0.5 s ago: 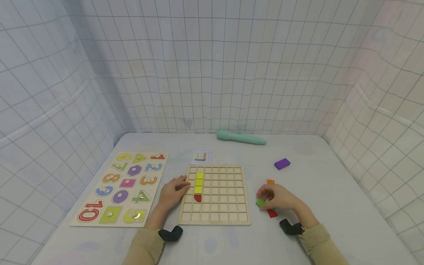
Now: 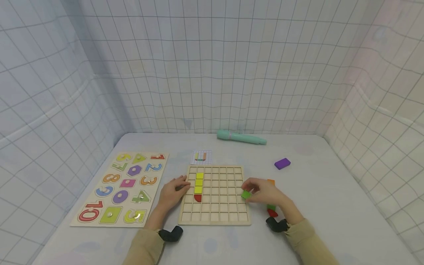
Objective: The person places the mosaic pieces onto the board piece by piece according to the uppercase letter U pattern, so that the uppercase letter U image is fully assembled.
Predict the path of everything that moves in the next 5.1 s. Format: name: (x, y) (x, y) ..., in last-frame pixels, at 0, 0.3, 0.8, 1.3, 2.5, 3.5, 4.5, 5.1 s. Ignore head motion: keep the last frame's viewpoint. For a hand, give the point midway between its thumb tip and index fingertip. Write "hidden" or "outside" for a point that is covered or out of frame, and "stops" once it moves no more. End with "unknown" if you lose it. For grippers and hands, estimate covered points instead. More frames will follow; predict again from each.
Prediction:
green square tile: (246, 195) (227, 193) (210, 196) (207, 198) stops
right hand: (237, 195) (218, 192) (200, 194) (198, 197) (209, 192) (251, 192) (260, 202) (261, 203)

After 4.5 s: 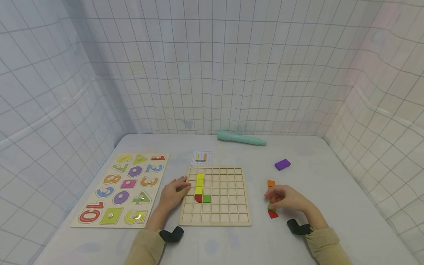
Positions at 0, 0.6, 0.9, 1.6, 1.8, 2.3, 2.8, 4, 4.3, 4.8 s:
green square tile: (272, 207) (271, 206) (271, 206) (271, 205) (271, 204) (270, 203) (270, 201) (234, 194) (220, 194) (217, 198)
right hand: (260, 203) (262, 204) (263, 204) (264, 203) (264, 203) (262, 202) (262, 202) (227, 193) (213, 193) (208, 197)

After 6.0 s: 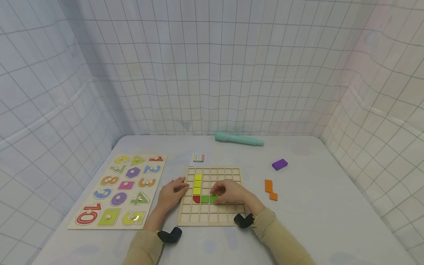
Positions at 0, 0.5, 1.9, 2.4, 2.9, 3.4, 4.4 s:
right hand: (205, 198) (208, 195) (258, 199) (260, 203) (260, 207) (260, 210) (261, 211)

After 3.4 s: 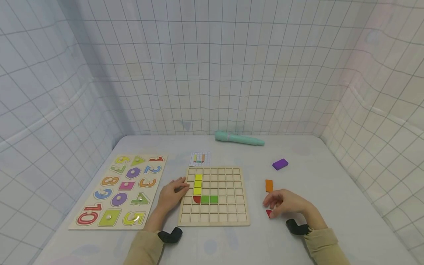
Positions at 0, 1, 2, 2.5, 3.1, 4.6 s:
red quarter-circle tile: (270, 213) (269, 211) (260, 204) (232, 200) (224, 199) (222, 200)
right hand: (260, 210) (262, 211) (253, 206) (227, 199) (219, 197) (217, 197)

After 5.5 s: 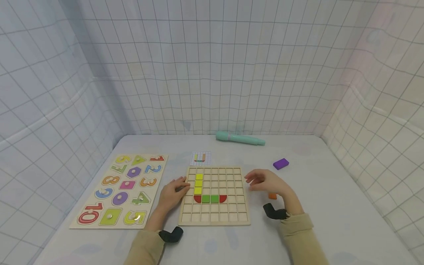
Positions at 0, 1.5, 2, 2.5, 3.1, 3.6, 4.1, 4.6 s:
right hand: (240, 184) (266, 191) (266, 192) (266, 193) (267, 193) (267, 193) (267, 193) (263, 190)

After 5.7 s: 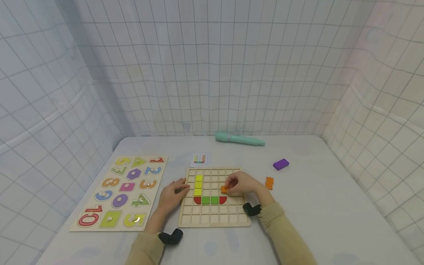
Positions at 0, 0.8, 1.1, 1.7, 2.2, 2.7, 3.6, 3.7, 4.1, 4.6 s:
right hand: (220, 190) (218, 192) (218, 191) (243, 179) (255, 180) (260, 181) (262, 185) stops

